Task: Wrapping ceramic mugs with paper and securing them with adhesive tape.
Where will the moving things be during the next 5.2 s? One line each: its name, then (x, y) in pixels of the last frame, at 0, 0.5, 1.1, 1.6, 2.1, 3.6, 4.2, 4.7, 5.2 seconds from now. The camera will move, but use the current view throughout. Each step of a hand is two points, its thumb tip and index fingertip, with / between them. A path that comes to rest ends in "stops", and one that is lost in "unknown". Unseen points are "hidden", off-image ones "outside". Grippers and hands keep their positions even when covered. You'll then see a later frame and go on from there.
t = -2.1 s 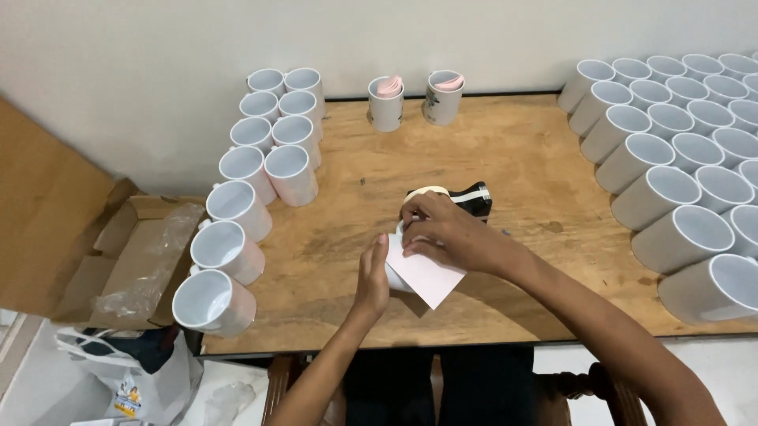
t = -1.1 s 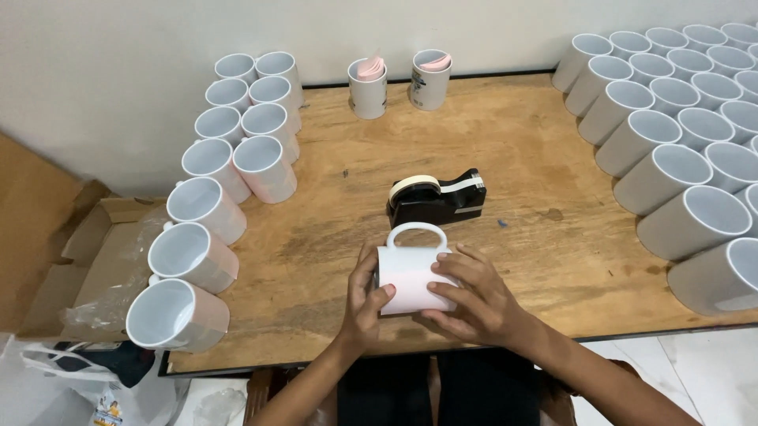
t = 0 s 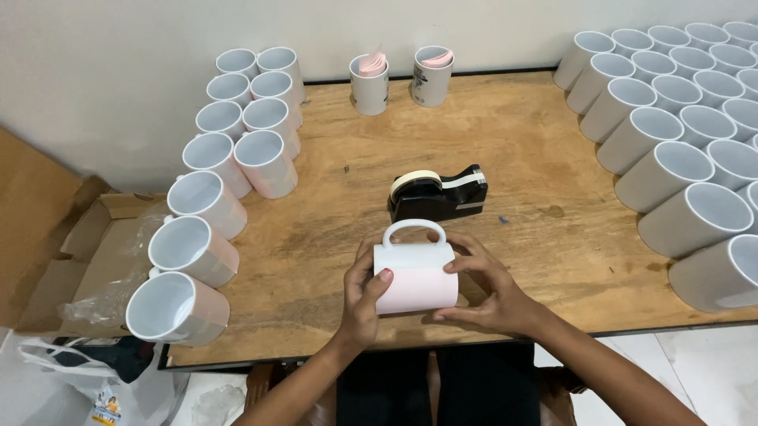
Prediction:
white ceramic mug: (416, 276) (423, 267) (425, 269) (420, 268) (421, 269) (421, 264) (421, 262) (417, 257) (421, 262)
pink paper sheet: (417, 289) (425, 268) (427, 266) (420, 260) (422, 259) (422, 256) (422, 254) (420, 246) (425, 254)
black tape dispenser: (437, 196) (437, 196) (437, 196) (437, 196) (439, 196) (444, 178) stops
piece of adhesive tape: hidden hidden hidden hidden hidden hidden (468, 203) (455, 259) (439, 280)
left hand: (391, 273)/(405, 255) (404, 286)/(375, 237) (408, 301)/(399, 244) (401, 283)/(390, 238) (403, 282)/(393, 240) (409, 283)/(393, 239) (409, 280)/(396, 238) (415, 276)/(394, 241) (424, 289)/(399, 248)
right hand: (436, 316)/(446, 270) (445, 299)/(449, 243) (447, 293)/(447, 236) (450, 288)/(436, 230) (466, 217)/(467, 168) (472, 205)/(488, 203) (470, 204)/(496, 200) (462, 265)/(487, 263) (442, 279)/(480, 283)

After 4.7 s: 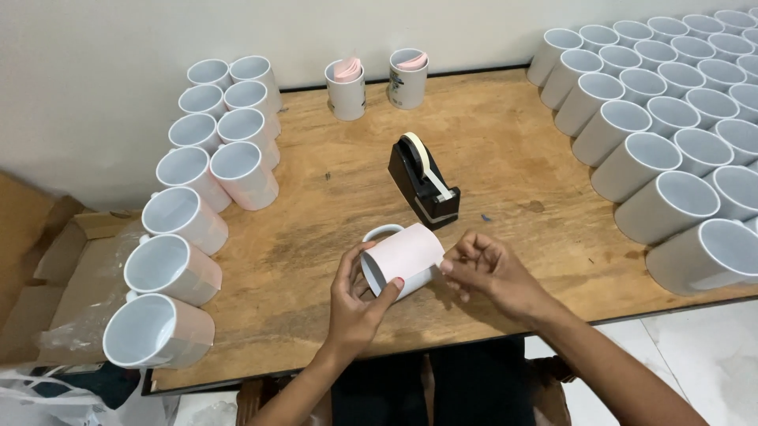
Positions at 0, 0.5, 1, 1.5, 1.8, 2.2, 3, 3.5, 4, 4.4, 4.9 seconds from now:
white ceramic mug: (402, 262) (406, 267) (406, 265) (421, 278) (424, 280) (429, 278) (427, 261) (428, 262) (427, 261) (432, 276) (421, 247)
pink paper sheet: (404, 251) (409, 258) (411, 258) (420, 267) (423, 269) (428, 268) (429, 257) (429, 258) (427, 257) (435, 281) (422, 257)
piece of adhesive tape: (439, 262) (425, 283) (424, 281) hidden hidden hidden hidden hidden hidden hidden hidden
left hand: (400, 282)/(378, 247) (411, 294)/(383, 254) (411, 293)/(382, 254) (406, 289)/(389, 257) (410, 291)/(392, 259) (418, 299)/(397, 260) (427, 294)/(396, 254) (428, 296)/(396, 257) (424, 296)/(394, 255) (416, 312)/(407, 262) (398, 229)/(398, 207)
right hand: (446, 267)/(471, 264) (428, 282)/(466, 284) (425, 283)/(472, 290) (429, 285)/(460, 238) (430, 294)/(459, 237) (435, 280)/(463, 240) (446, 277)/(450, 238) (445, 281)/(449, 238) (441, 289)/(446, 236) (458, 250)/(437, 251) (453, 234)/(441, 224)

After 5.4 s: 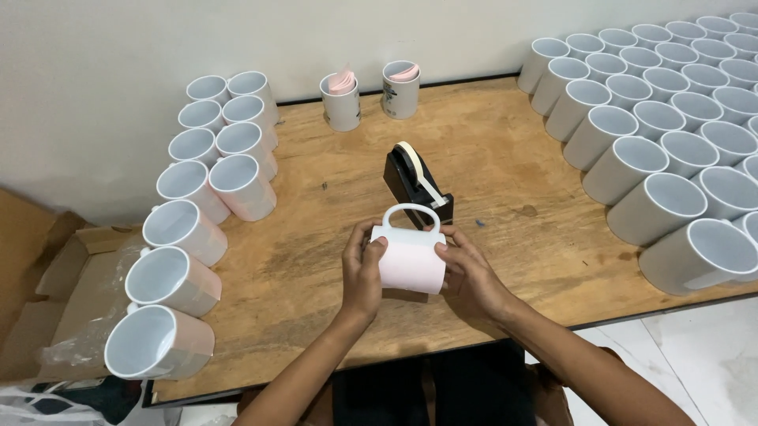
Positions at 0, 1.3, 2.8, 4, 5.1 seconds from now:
white ceramic mug: (409, 257) (392, 262) (398, 282) stops
pink paper sheet: (410, 267) (383, 270) (388, 287) stops
piece of adhesive tape: hidden (443, 203) (401, 246) (410, 271) (411, 271)
left hand: (385, 241)/(387, 224) (378, 237)/(399, 222) (405, 241)/(418, 246) (410, 267)/(422, 251) (412, 244)/(422, 257)
right hand: (439, 245)/(427, 232) (450, 206)/(466, 191) (405, 270)/(408, 250) (418, 268)/(416, 250) (416, 265)/(427, 250)

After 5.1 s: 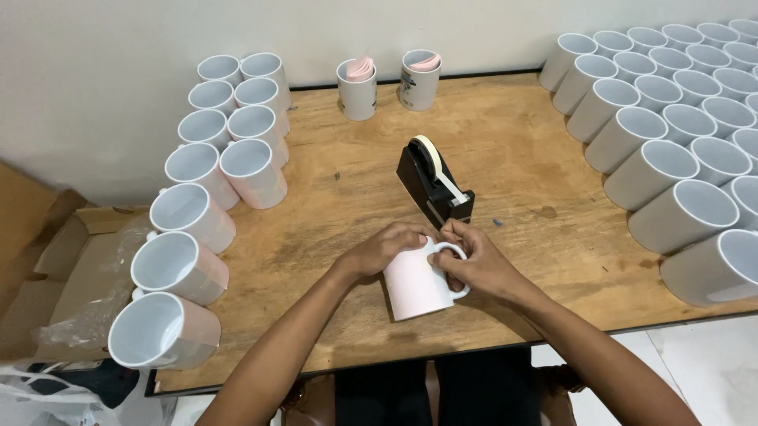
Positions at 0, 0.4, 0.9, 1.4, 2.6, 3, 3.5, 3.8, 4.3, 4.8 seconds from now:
white ceramic mug: (418, 278) (418, 278) (426, 246) (434, 231) (399, 232) (401, 231) (402, 235) (396, 240) (397, 242) (395, 234)
pink paper sheet: (409, 284) (409, 283) (416, 261) hidden hidden hidden hidden hidden hidden hidden
pink paper sheet: hidden hidden hidden hidden hidden (422, 63) (424, 203) (407, 235) (407, 225) (400, 211)
piece of adhesive tape: (428, 270) (428, 269) (425, 244) hidden hidden hidden hidden hidden hidden hidden
left hand: (431, 242)/(440, 255) (429, 239)/(437, 251) (400, 228)/(420, 205) (387, 206)/(413, 185) (379, 211)/(389, 197) (380, 213)/(389, 200) (384, 210)/(393, 197) (367, 196)/(395, 202) (392, 214)/(404, 193) (374, 202)/(384, 208)
right hand: (433, 263)/(446, 248) (433, 262)/(446, 248) (445, 241)/(430, 222) (445, 266)/(442, 204) (433, 76)/(418, 70) (430, 53)/(426, 56) (400, 174)/(389, 181) (389, 223)/(387, 203) (398, 232)/(395, 210) (406, 220)/(408, 208)

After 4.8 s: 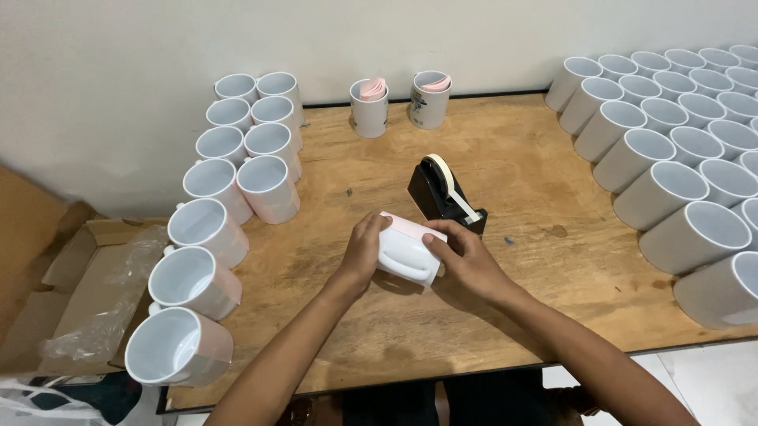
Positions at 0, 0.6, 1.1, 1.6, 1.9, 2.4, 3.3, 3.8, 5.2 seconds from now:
white ceramic mug: (410, 251) (418, 254) (439, 264) (444, 269) (447, 267) (447, 269) (448, 268) (436, 258) (412, 239)
pink paper sheet: (415, 228) (421, 230) (443, 242) (448, 247) (449, 246) (448, 248) (449, 250) (436, 239) (411, 223)
left hand: (390, 219)/(398, 225) (405, 222)/(403, 229) (425, 237)/(417, 230) (432, 243)/(422, 230) (427, 244)/(425, 239) (430, 250)/(428, 234) (432, 250)/(426, 235) (418, 244)/(413, 229) (397, 234)/(384, 211)
right hand: (422, 238)/(423, 226) (441, 232)/(429, 243) (465, 244)/(451, 239) (475, 252)/(458, 246) (479, 253)/(463, 244) (482, 258)/(466, 241) (481, 257)/(464, 240) (499, 227)/(493, 215) (482, 235)/(489, 225)

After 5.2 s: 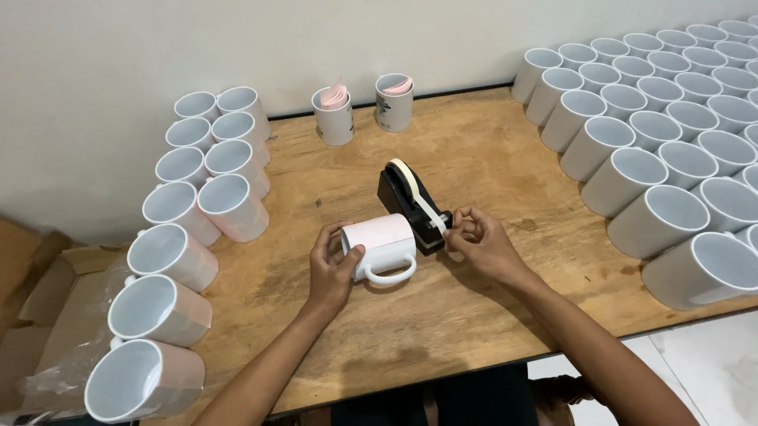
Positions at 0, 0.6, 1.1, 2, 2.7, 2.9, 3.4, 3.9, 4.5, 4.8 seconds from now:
white ceramic mug: (379, 246) (381, 249) (384, 251) (384, 252) (398, 263) (399, 262) (399, 260) (393, 255) stops
pink paper sheet: (377, 231) (380, 234) (384, 240) (384, 241) (396, 251) stops
piece of adhesive tape: (443, 231) (435, 251) (396, 257) (398, 259) (402, 268) (403, 265) (406, 265) (404, 267) (405, 272) (405, 274)
left hand: (362, 243)/(350, 220) (369, 256)/(351, 232) (382, 269)/(361, 237) (379, 268)/(358, 237) (373, 268)/(368, 234) (375, 273)/(368, 236) (380, 280)/(364, 245) (382, 285)/(352, 249) (386, 293)/(355, 252) (387, 294)/(355, 255)
right hand: (448, 236)/(455, 226) (444, 254)/(465, 251) (393, 253)/(418, 261) (398, 260)/(436, 271) (392, 291)/(417, 230) (399, 286)/(431, 221) (415, 254)/(433, 220) (415, 270)/(435, 226) (424, 270)/(439, 232) (418, 274)/(439, 230)

